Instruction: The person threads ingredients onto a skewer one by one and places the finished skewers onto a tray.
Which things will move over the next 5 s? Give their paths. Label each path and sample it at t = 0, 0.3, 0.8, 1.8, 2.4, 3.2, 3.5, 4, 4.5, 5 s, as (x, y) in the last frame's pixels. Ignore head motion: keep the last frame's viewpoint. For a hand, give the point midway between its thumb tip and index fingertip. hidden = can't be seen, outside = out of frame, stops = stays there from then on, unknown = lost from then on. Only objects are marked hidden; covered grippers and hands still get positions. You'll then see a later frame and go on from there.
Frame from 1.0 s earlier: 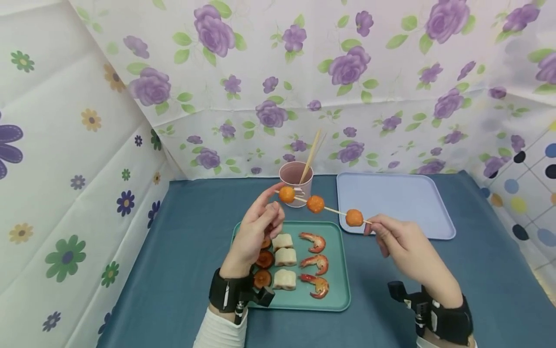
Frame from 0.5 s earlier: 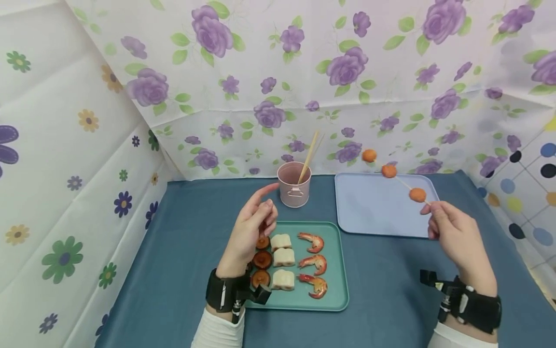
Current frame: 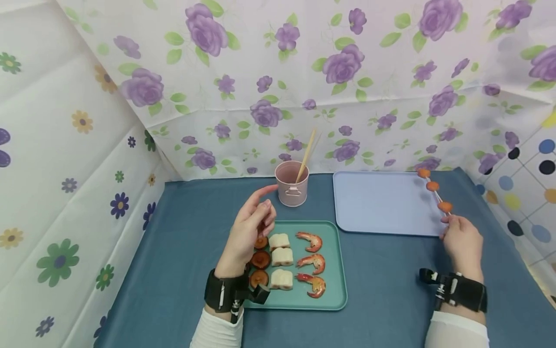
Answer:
skewer of three orange meatballs: (434, 188) (429, 195) stops
left hand: (270, 192) (271, 192) (272, 194) (270, 193) (267, 192) (268, 174) (272, 172) (276, 170) (279, 153) (292, 147)
right hand: (440, 217) (438, 222) (440, 225) (453, 218) (448, 205) (335, 179) (327, 179) (321, 180) (312, 168) (301, 171)

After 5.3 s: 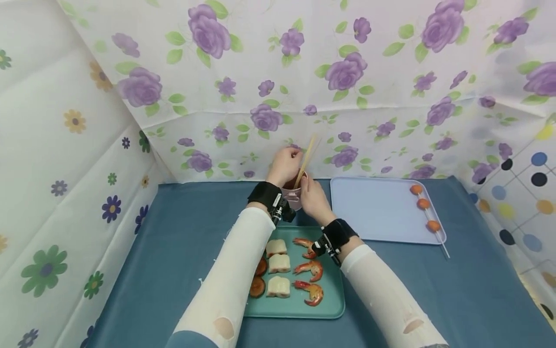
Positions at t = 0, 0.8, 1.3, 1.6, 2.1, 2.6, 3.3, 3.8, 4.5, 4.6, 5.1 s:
thin wooden skewer: hidden (305, 163) (293, 159) (289, 158) (283, 154) (266, 151) (258, 195) (283, 215) (311, 201) (318, 190) (324, 185)
left hand: (299, 152) (301, 156) (292, 158) (288, 157) (285, 154) (266, 147) (243, 194) (270, 209) (289, 211) (297, 222) (309, 275)
right hand: (299, 176) (298, 177) (299, 178) (299, 178) (300, 175) (313, 176) (324, 198) (326, 227) (345, 223) (349, 219) (356, 216)

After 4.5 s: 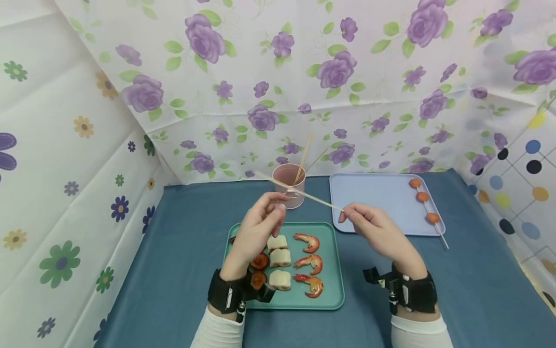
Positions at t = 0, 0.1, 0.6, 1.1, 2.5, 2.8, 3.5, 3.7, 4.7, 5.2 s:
thin wooden skewer: (306, 195) (312, 185) (318, 180) (317, 182) (315, 182) (319, 179) (311, 204) (310, 205) (299, 209) (287, 208)
orange shrimp with bright red tail: (314, 283) (314, 283) (314, 283) (315, 285) (301, 231) (280, 194) (257, 184) (256, 185) (285, 192) (317, 206)
left hand: (284, 205) (293, 216) (308, 268) (306, 276) (293, 230) (276, 195) (256, 186) (257, 185) (280, 206) (310, 219)
right hand: (339, 216) (343, 212) (349, 208) (349, 209) (348, 209) (348, 208) (346, 218) (344, 219) (331, 222) (320, 225)

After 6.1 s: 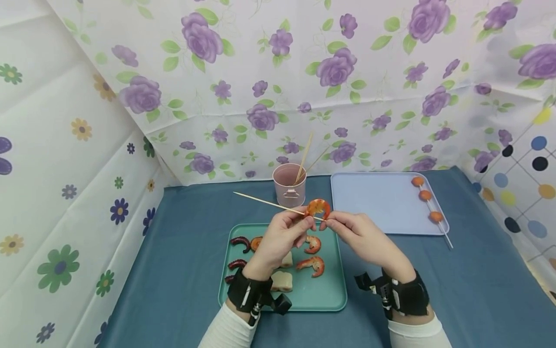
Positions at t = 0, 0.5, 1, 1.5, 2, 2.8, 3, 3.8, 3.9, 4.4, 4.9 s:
thin wooden skewer: (287, 209) (296, 198) (307, 189) (311, 188) (313, 187) (311, 188) (311, 188) (312, 186) (314, 187) (314, 200) (315, 203)
orange shrimp with bright red tail: (318, 207) (328, 200) (339, 194) (342, 192) (344, 190) (343, 191) (341, 192) (344, 189) (344, 189) (346, 195) (347, 197)
curved orange shrimp: (316, 263) (316, 263) (316, 263) (316, 263) (317, 264) (317, 264) (317, 265) (300, 211) (289, 197) (270, 183) (263, 185)
left hand: (310, 214) (310, 213) (310, 222) (312, 247) (307, 263) (303, 263) (305, 264) (297, 216) (287, 204) (269, 193) (260, 189)
right hand: (320, 223) (328, 218) (338, 213) (341, 212) (341, 211) (341, 212) (341, 212) (342, 211) (342, 211) (349, 216) (351, 216)

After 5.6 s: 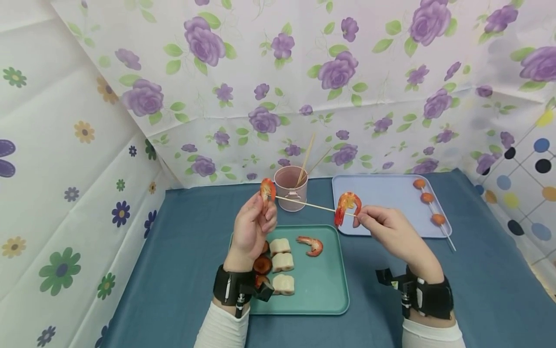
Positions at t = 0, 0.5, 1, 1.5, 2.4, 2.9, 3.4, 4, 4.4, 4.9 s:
thin wooden skewer: (315, 206) (314, 205) (312, 208) (303, 206) (302, 205) (306, 204) (318, 199) stops
orange shrimp with bright red tail: (347, 201) (345, 201) (344, 204) (331, 203) (331, 203) (335, 201) (345, 196) stops
curved orange shrimp: (268, 188) (268, 186) (275, 187) (309, 199) (307, 198) (313, 198) (321, 193) stops
left hand: (263, 193) (263, 197) (269, 199) (298, 213) (299, 213) (302, 212) (306, 216) (313, 236) (309, 236) (306, 237)
right hand: (352, 220) (347, 220) (347, 224) (333, 225) (332, 223) (337, 221) (346, 217) stops

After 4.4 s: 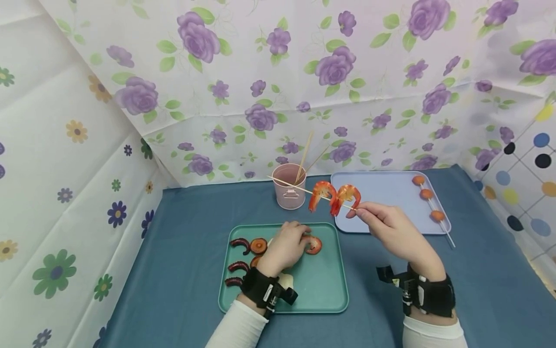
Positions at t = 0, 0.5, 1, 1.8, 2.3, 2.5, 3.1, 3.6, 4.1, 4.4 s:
curved orange shrimp: (314, 244) (314, 244) (317, 243) (314, 228) (291, 198) (279, 193) (257, 184) (259, 184) (264, 181) (273, 182)
left hand: (308, 234) (305, 236) (306, 238) (302, 224) (286, 203) (278, 195) (263, 190) (264, 188) (267, 191) (272, 196)

